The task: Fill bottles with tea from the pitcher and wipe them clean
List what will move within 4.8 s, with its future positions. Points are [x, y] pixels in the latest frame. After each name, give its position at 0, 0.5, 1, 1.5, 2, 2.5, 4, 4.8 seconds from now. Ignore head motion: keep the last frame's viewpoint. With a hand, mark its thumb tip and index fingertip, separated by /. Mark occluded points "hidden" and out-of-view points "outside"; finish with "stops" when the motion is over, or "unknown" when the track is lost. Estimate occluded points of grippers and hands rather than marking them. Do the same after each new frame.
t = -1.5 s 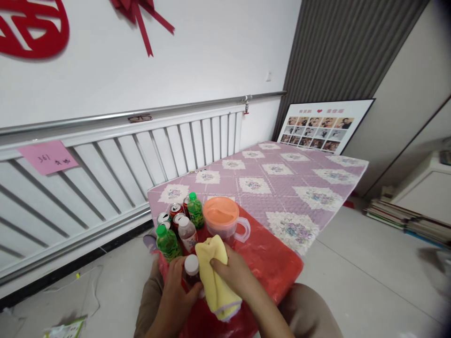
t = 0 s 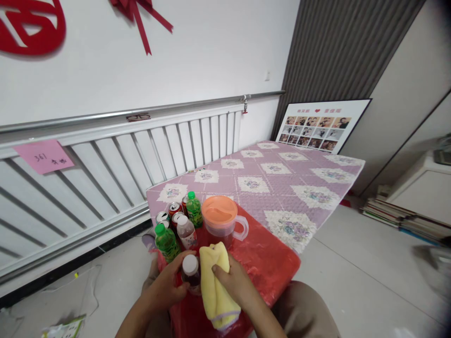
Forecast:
yellow cloth: [218, 284] [219, 285] [210, 261] [220, 281] [207, 261] [219, 286] [219, 297] [216, 289]
left hand: [182, 286]/[195, 253] [195, 280]/[189, 256] [187, 283]/[195, 252] [193, 282]/[190, 250] [192, 286]/[194, 257] [193, 288]/[195, 259] [191, 286]/[189, 259] [190, 285]/[195, 253]
right hand: [216, 266]/[213, 249] [218, 268]/[215, 250] [208, 246]/[205, 234] [217, 266]/[215, 255] [203, 249]/[200, 236] [216, 271]/[216, 261] [217, 281]/[212, 267] [217, 283]/[215, 259]

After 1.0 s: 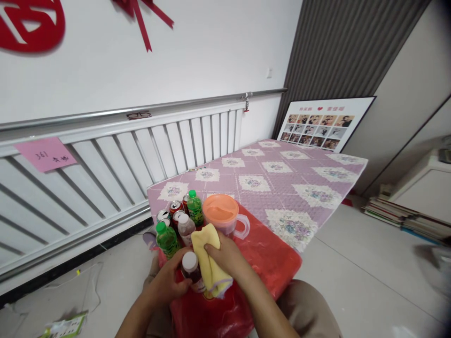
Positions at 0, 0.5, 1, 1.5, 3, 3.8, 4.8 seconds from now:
yellow cloth: [211, 260] [221, 279] [208, 260] [220, 284] [220, 295] [217, 288] [211, 278]
left hand: [188, 282]/[196, 251] [194, 280]/[190, 248] [193, 285]/[194, 256] [194, 286]/[196, 257] [192, 284]/[189, 258] [190, 283]/[196, 251] [198, 276]/[194, 253]
right hand: [209, 245]/[206, 233] [218, 265]/[216, 254] [204, 248]/[200, 234] [217, 269]/[216, 260] [217, 279]/[213, 265] [218, 281]/[216, 258] [216, 284]/[209, 256]

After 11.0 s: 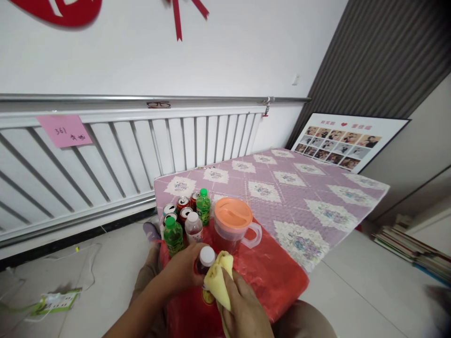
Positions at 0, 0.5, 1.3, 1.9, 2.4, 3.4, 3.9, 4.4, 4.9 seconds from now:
white-capped bottle of dark tea: [206, 266] [205, 264] [205, 266] [205, 267] [204, 271] [205, 272] [205, 273] [203, 276] [201, 270]
yellow cloth: [220, 284] [218, 281] [201, 303] [239, 297] [230, 291] [229, 293] [226, 304] [224, 306] [217, 301]
right hand: [229, 302]/[219, 269] [229, 301]/[218, 268] [220, 337]/[199, 289] [245, 278]/[238, 261] [230, 273]/[224, 259] [231, 272]/[228, 260] [229, 285]/[228, 271] [228, 289]/[228, 277] [221, 285]/[220, 274]

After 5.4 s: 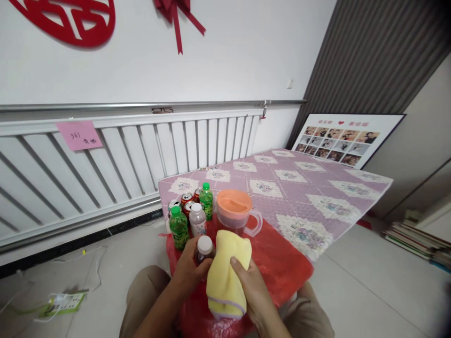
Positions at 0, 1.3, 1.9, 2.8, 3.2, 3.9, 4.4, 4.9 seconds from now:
yellow cloth: [228, 273] [227, 276] [226, 274] [225, 280] stops
left hand: [209, 258]/[205, 238] [209, 264]/[202, 240] [209, 268]/[203, 239] [213, 269]/[203, 242] [204, 268]/[206, 231] [208, 262]/[207, 240] [207, 266]/[206, 242] [200, 269]/[213, 238]
right hand: [229, 254]/[226, 249] [228, 258]/[228, 248] [227, 255]/[229, 241] [227, 262]/[229, 248] stops

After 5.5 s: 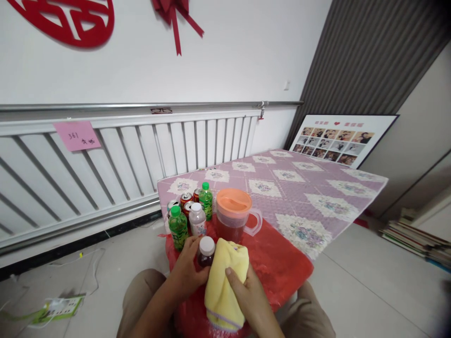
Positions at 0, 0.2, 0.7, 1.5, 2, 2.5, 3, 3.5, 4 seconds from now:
left hand: [206, 267]/[208, 239] [202, 269]/[208, 238] [204, 271]/[207, 240] [199, 273]/[209, 237] [207, 267]/[207, 241] [209, 269]/[204, 243] [200, 272]/[208, 237] [207, 265]/[205, 241] [207, 268]/[203, 242]

